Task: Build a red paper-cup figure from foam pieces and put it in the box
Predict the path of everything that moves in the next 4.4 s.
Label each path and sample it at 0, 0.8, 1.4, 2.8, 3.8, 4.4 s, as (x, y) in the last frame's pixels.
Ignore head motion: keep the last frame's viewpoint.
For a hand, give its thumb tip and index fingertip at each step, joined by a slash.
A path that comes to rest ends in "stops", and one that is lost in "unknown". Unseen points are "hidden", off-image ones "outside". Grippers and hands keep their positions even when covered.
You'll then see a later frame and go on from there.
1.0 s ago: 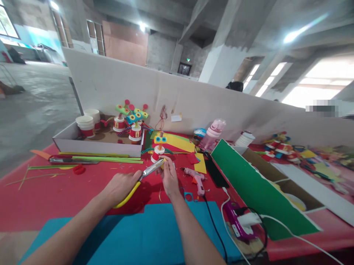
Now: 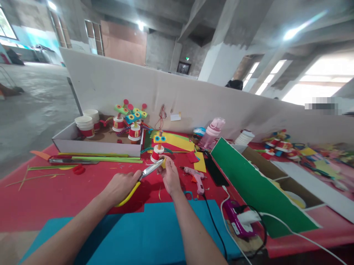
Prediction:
right hand: (167, 158)/(161, 156) (167, 159)/(163, 155) (164, 160)/(160, 157) (165, 161)/(161, 157) (164, 161)/(161, 157) (160, 163)/(157, 158)

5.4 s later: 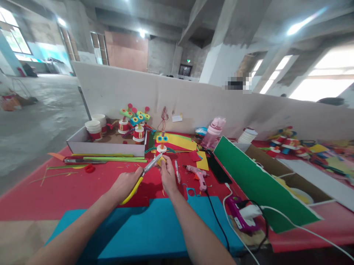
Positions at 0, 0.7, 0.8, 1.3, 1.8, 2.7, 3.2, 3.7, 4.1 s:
large scissors with yellow and red handles: (143, 172) (98, 191) stops
small yellow foam-covered tube: (161, 160) (166, 156) (168, 157) (161, 163) (154, 166) (152, 176) (154, 170) (162, 163) (160, 168)
left hand: (137, 179)/(140, 175) (113, 172)/(117, 164) (137, 160)/(139, 154) (161, 169)/(161, 157) (153, 167)/(155, 157) (133, 153)/(135, 152) (138, 157)/(140, 155) (143, 159)/(145, 159) (143, 159)/(144, 159)
right hand: (162, 160)/(160, 156) (171, 155)/(170, 154) (173, 155)/(170, 154) (164, 159)/(160, 160) (178, 153)/(166, 155) (157, 163)/(157, 165) (152, 170)/(156, 167) (165, 159)/(160, 160) (154, 173)/(156, 169)

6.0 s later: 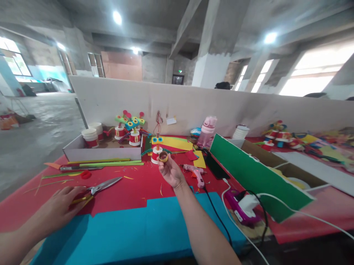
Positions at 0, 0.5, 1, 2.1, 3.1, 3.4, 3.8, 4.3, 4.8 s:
large scissors with yellow and red handles: (91, 191) (107, 171) (144, 169) stops
left hand: (82, 196)/(90, 190) (100, 181)/(105, 170) (138, 173)/(145, 164) (138, 174)/(143, 165) (137, 175)/(142, 166) (138, 175)/(143, 165) (138, 175)/(143, 167) (137, 175)/(142, 170) (138, 176)/(142, 171)

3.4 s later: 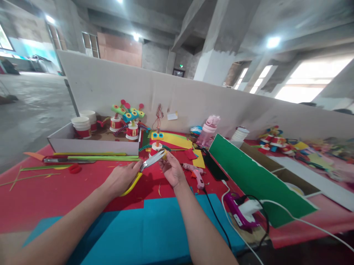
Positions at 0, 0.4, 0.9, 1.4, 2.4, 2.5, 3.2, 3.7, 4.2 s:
left hand: (135, 172)/(141, 162) (135, 172)/(140, 163) (134, 173)/(139, 166) (135, 173)/(139, 168) (136, 172)/(139, 168) (136, 173)/(139, 168) (136, 175)/(138, 173) (135, 173)/(138, 167) (135, 172)/(138, 168)

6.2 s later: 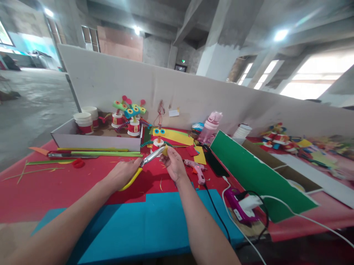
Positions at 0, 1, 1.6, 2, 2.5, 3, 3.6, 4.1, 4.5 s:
large scissors with yellow and red handles: (142, 164) (142, 164) (142, 163) (141, 164) (110, 172) (100, 176) (88, 180) stops
small yellow foam-covered tube: (165, 152) (164, 151) (163, 152) (163, 152) (161, 153) (147, 167) stops
left hand: (136, 168)/(138, 167) (136, 168)/(138, 167) (136, 168)/(138, 165) (135, 167)/(137, 166) (103, 174)/(106, 170) (127, 159)/(138, 151) (192, 201)/(188, 202) (193, 214)/(188, 212) (193, 214)/(187, 212)
right hand: (168, 147)/(165, 147) (165, 149)/(164, 145) (165, 150)/(165, 146) (166, 149)/(164, 146) (161, 151)/(160, 150) (166, 152)/(163, 158) (210, 160)/(218, 158) (203, 161)/(219, 161) (203, 159)/(219, 161)

